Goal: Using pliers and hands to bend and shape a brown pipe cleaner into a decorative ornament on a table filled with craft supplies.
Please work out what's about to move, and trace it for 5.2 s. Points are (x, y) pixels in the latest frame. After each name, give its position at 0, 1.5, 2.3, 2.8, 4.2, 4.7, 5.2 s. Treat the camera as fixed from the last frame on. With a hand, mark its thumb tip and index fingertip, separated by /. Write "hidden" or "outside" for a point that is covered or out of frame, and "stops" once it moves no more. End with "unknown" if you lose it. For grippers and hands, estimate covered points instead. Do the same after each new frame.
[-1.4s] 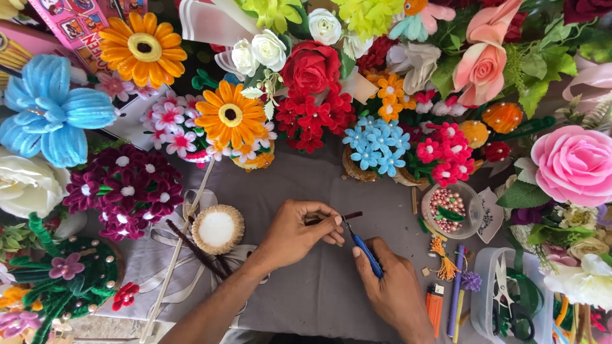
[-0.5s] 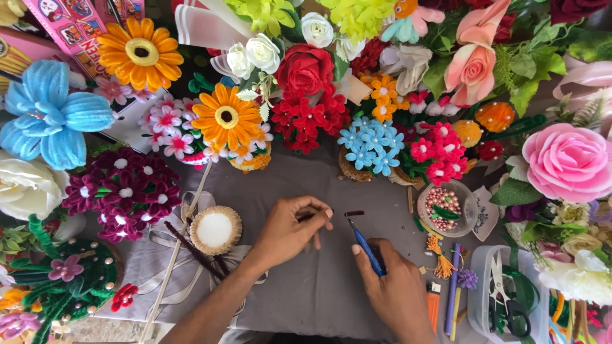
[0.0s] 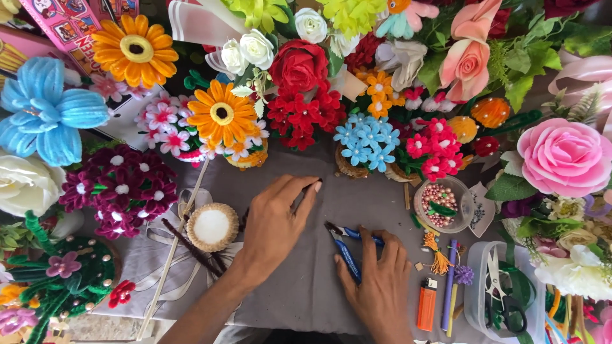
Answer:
orange lighter: (427, 305) (427, 305) (424, 300) (383, 228) (347, 206) stops
short brown pipe cleaner piece: (333, 227) (353, 233) (359, 225) (345, 189) (338, 188) stops
long wavy brown pipe cleaner: (299, 198) (257, 195) stops
left hand: (315, 189)/(319, 179) (348, 236)/(351, 234) (352, 225)/(352, 228) (335, 195)/(340, 197) (331, 194)/(333, 191) stops
right hand: (338, 258)/(362, 228) (360, 240)/(359, 240) (411, 294)/(432, 301) (387, 221)/(372, 227) (353, 186)/(346, 218) (353, 185)/(345, 215) (358, 190)/(348, 219)

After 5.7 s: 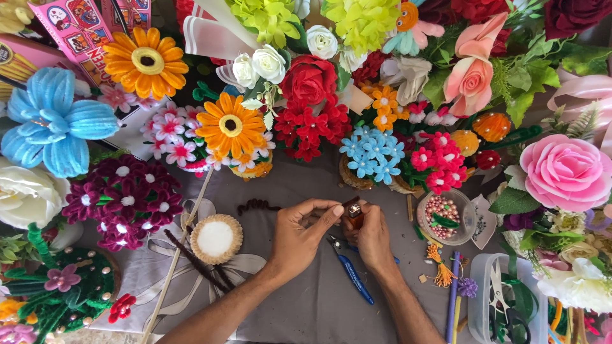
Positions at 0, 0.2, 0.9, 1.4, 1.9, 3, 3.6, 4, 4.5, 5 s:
right hand: (360, 199)/(351, 229) (362, 198)/(353, 227) (362, 199)/(352, 227) (365, 197)/(351, 227) (364, 197)/(351, 227) (377, 199)/(365, 227) (373, 200)/(363, 227) (370, 203)/(360, 228) (368, 204)/(358, 229) (363, 201)/(349, 232)

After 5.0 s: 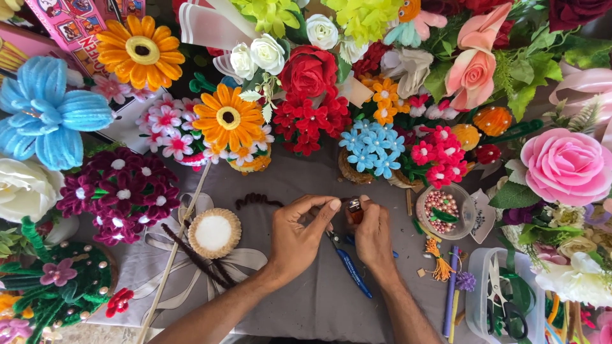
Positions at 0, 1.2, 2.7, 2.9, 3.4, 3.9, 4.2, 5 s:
right hand: (362, 196)/(348, 226) (364, 193)/(349, 224) (364, 201)/(348, 225) (366, 199)/(348, 224) (366, 196)/(348, 224) (371, 193)/(352, 224) (374, 191)/(357, 220) (364, 198)/(349, 226)

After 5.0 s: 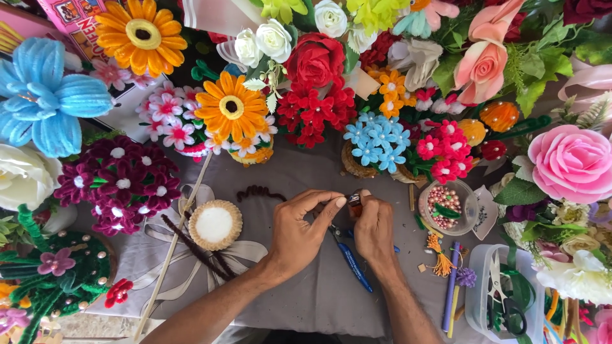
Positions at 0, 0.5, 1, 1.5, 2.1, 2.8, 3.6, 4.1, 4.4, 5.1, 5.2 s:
blue-handled pliers: (347, 250) (347, 250) (347, 250) (347, 250) (347, 250) (347, 250) (374, 252) (370, 238) stops
orange lighter: (355, 205) (365, 201) (359, 204) (390, 206) (460, 303) (493, 277) (488, 283) stops
short brown pipe cleaner piece: (349, 196) (346, 196) (346, 195) (343, 193) (358, 201) (364, 208) (352, 203) (348, 203) stops
left hand: (340, 196)/(343, 194) (339, 197)/(342, 195) (337, 197)/(340, 195) (338, 201)/(339, 195) (349, 209)/(349, 204) (354, 215)/(354, 214) (345, 207)/(345, 210) (339, 207)/(342, 209) (335, 203)/(338, 210) stops
right hand: (367, 193)/(350, 221) (378, 186)/(358, 215) (373, 190)/(354, 216) (397, 215)/(390, 221) (453, 301)/(474, 295) (487, 286)/(501, 286) (369, 269)/(390, 242) (384, 246)/(369, 241) (380, 246)/(367, 242) stops

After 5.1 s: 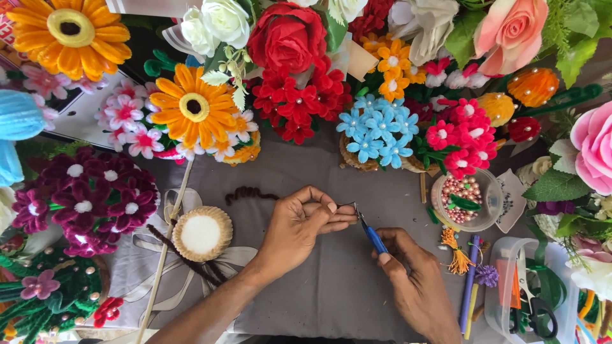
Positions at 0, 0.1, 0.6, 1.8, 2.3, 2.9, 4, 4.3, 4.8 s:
right hand: (384, 251)/(372, 241) (384, 252)/(372, 241) (385, 251)/(372, 244) (384, 251)/(373, 246) (385, 252)/(371, 242) (383, 253)/(372, 241) (384, 254)/(370, 242) (385, 254)/(370, 241) (380, 263)/(381, 237)

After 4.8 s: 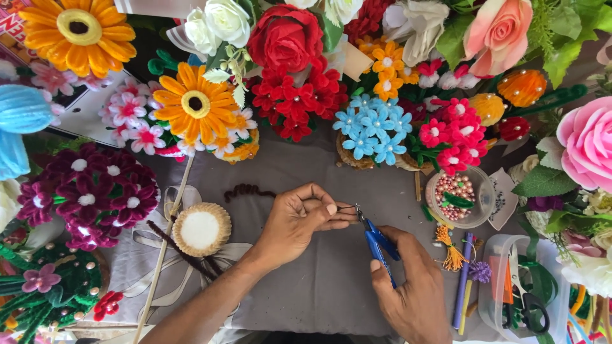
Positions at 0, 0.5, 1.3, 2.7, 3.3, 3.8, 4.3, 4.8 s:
blue-handled pliers: (378, 242) (380, 246) (384, 249) (369, 237) stops
left hand: (336, 206)/(337, 211) (337, 209)/(337, 213) (344, 213)/(344, 217) (342, 208)/(348, 211) stops
right hand: (376, 258)/(377, 233) (378, 261)/(379, 240) (377, 252)/(379, 248) (371, 243)/(361, 241) (369, 243)/(361, 246) stops

